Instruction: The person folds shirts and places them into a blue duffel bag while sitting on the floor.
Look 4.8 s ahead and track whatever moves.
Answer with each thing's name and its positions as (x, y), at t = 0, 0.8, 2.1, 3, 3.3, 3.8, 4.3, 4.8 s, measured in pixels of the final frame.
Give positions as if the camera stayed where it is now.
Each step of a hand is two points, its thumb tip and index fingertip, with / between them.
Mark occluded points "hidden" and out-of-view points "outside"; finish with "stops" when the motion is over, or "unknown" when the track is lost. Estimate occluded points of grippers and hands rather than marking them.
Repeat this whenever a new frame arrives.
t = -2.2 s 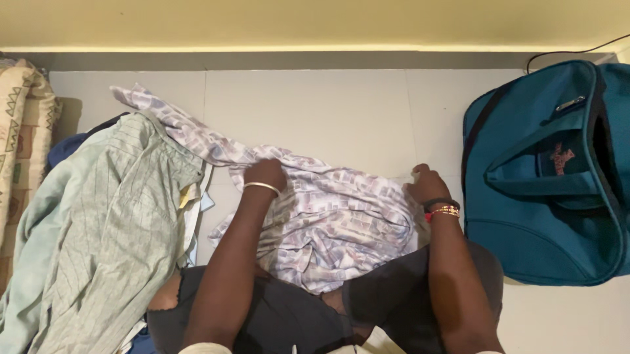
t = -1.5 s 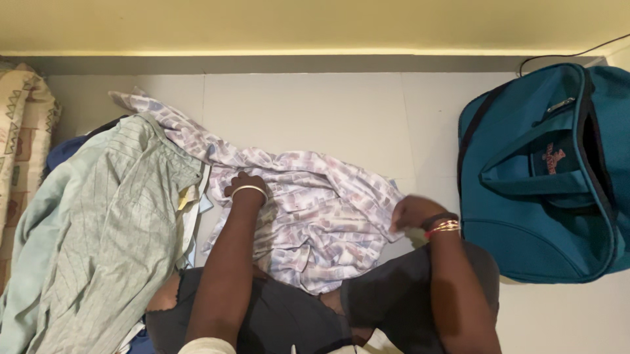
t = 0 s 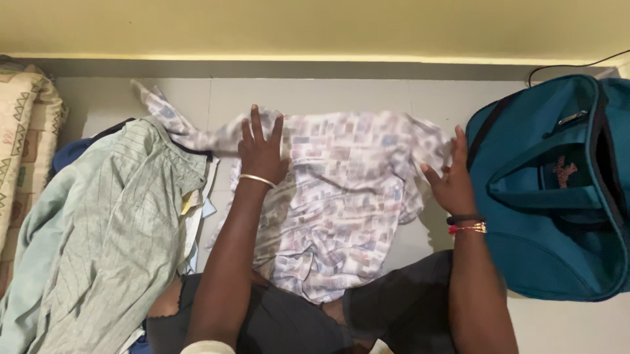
white patterned long-sleeve shirt: (325, 189) (321, 191) (331, 186) (319, 177) (321, 178) (328, 180) stops
left hand: (287, 162)/(274, 124) (246, 174)/(243, 174) (291, 221)/(275, 169) (304, 190)/(300, 172) (344, 241)/(338, 216) (361, 277)/(356, 257) (330, 270)/(328, 262) (320, 267)/(319, 260)
right hand: (425, 168)/(454, 138) (413, 192)/(420, 200) (429, 171)/(468, 159) (410, 168)/(411, 174) (424, 165)/(427, 168) (458, 174)/(482, 170) (361, 248)/(364, 227) (356, 274)/(358, 272)

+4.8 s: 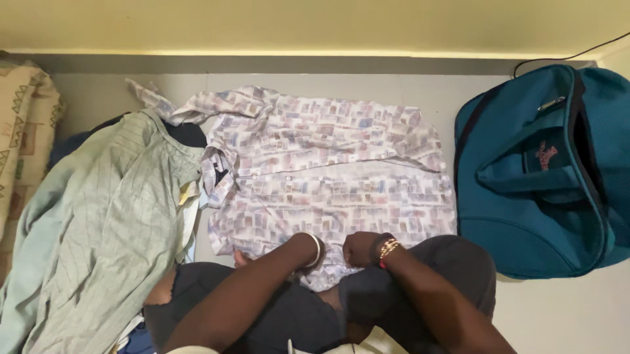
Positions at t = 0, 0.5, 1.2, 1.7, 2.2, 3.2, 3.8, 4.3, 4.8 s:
white patterned long-sleeve shirt: (327, 177) (331, 175) (326, 171) (326, 175) (326, 178) (339, 179) (343, 177) stops
left hand: (317, 258)/(316, 252) (266, 196)/(252, 173) (261, 187)/(239, 181) (224, 175)/(218, 176) (225, 179)/(219, 177) (226, 172)/(209, 159) (214, 153)/(207, 149) (221, 193)/(206, 187) (221, 198)/(220, 190)
right hand: (351, 264)/(353, 262) (385, 212)/(395, 185) (432, 168)/(456, 154) (438, 166)/(435, 162) (409, 185)/(424, 175) (411, 187)/(451, 161) (407, 195)/(445, 159) (410, 192)/(445, 157) (345, 248)/(350, 230)

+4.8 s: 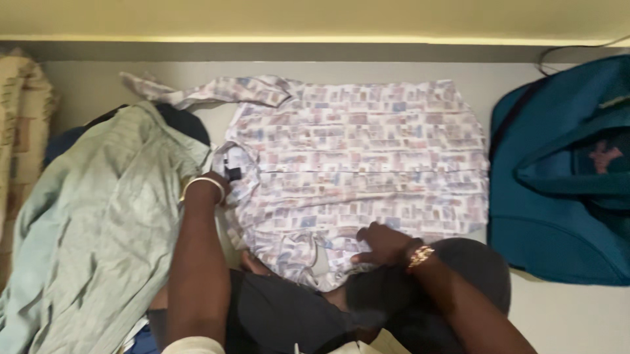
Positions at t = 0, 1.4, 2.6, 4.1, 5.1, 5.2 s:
left hand: (222, 202)/(221, 192) (275, 205)/(270, 199) (333, 275)/(293, 218) (265, 221)/(259, 210) (261, 171)/(256, 166) (273, 174)/(268, 166)
right hand: (357, 257)/(361, 235) (343, 223)/(343, 178) (352, 268)/(358, 208) (301, 229)/(309, 176) (317, 181)/(318, 166) (317, 177)/(318, 167)

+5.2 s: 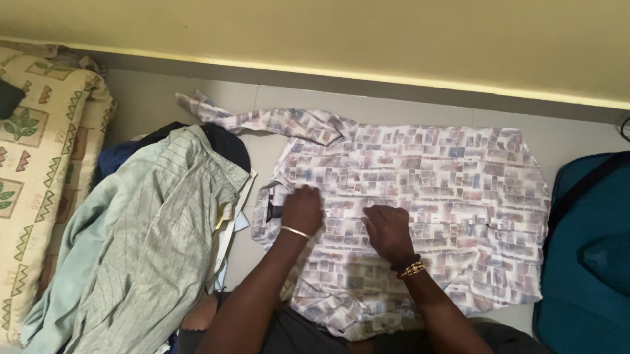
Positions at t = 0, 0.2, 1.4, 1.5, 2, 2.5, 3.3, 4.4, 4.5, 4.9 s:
left hand: (316, 210)/(312, 201) (329, 218)/(331, 212) (326, 215)/(324, 213) (325, 215)/(324, 212) (325, 213)/(325, 211) (309, 207)/(316, 205) (322, 218)/(323, 219) (328, 218)/(327, 213) stops
right hand: (364, 223)/(365, 212) (364, 219)/(363, 213) (365, 219)/(367, 213) (364, 220)/(366, 213) (342, 228)/(344, 215) (336, 218)/(332, 215) (335, 217)/(333, 215) (338, 212)/(337, 210) stops

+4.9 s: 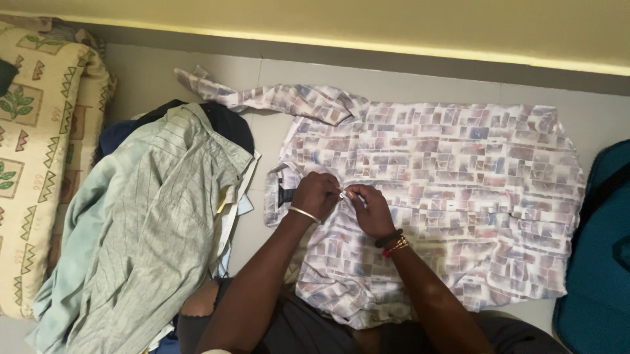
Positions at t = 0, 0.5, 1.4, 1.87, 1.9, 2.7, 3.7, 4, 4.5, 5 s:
white patterned long-sleeve shirt: (427, 205) (426, 205) (430, 205) (428, 205) (428, 205) (421, 205) (402, 208) (412, 208) stops
left hand: (338, 198)/(338, 195) (341, 196)/(338, 190) (344, 198)/(338, 198) (342, 198)/(338, 197) (343, 198)/(338, 197) (323, 187)/(301, 176) (324, 182)/(323, 181) (360, 205)/(360, 203) (361, 203)/(362, 203) (361, 203)/(364, 199)
right hand: (348, 196)/(348, 191) (343, 200)/(344, 195) (351, 198)/(349, 193) (351, 198)/(351, 195) (351, 199)/(351, 195) (350, 214)/(354, 190) (371, 252)/(379, 222) (374, 223)/(374, 214) (370, 222)/(368, 206) (374, 223)/(369, 205)

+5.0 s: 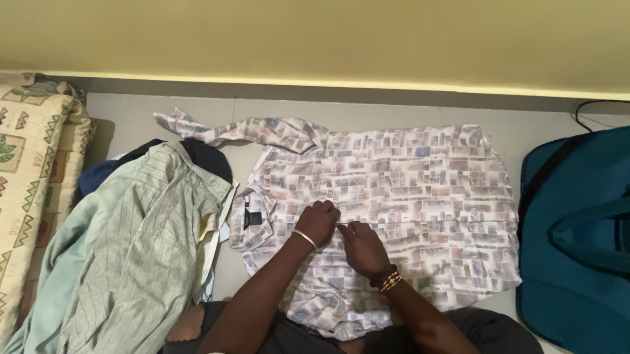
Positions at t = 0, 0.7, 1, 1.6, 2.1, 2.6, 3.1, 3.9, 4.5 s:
right hand: (345, 241)/(339, 225) (341, 253)/(340, 223) (339, 256)/(340, 224) (337, 257)/(341, 222) (336, 256)/(342, 226) (338, 246)/(344, 223) (338, 247)/(344, 217) (337, 251)/(342, 222) (336, 252)/(342, 222)

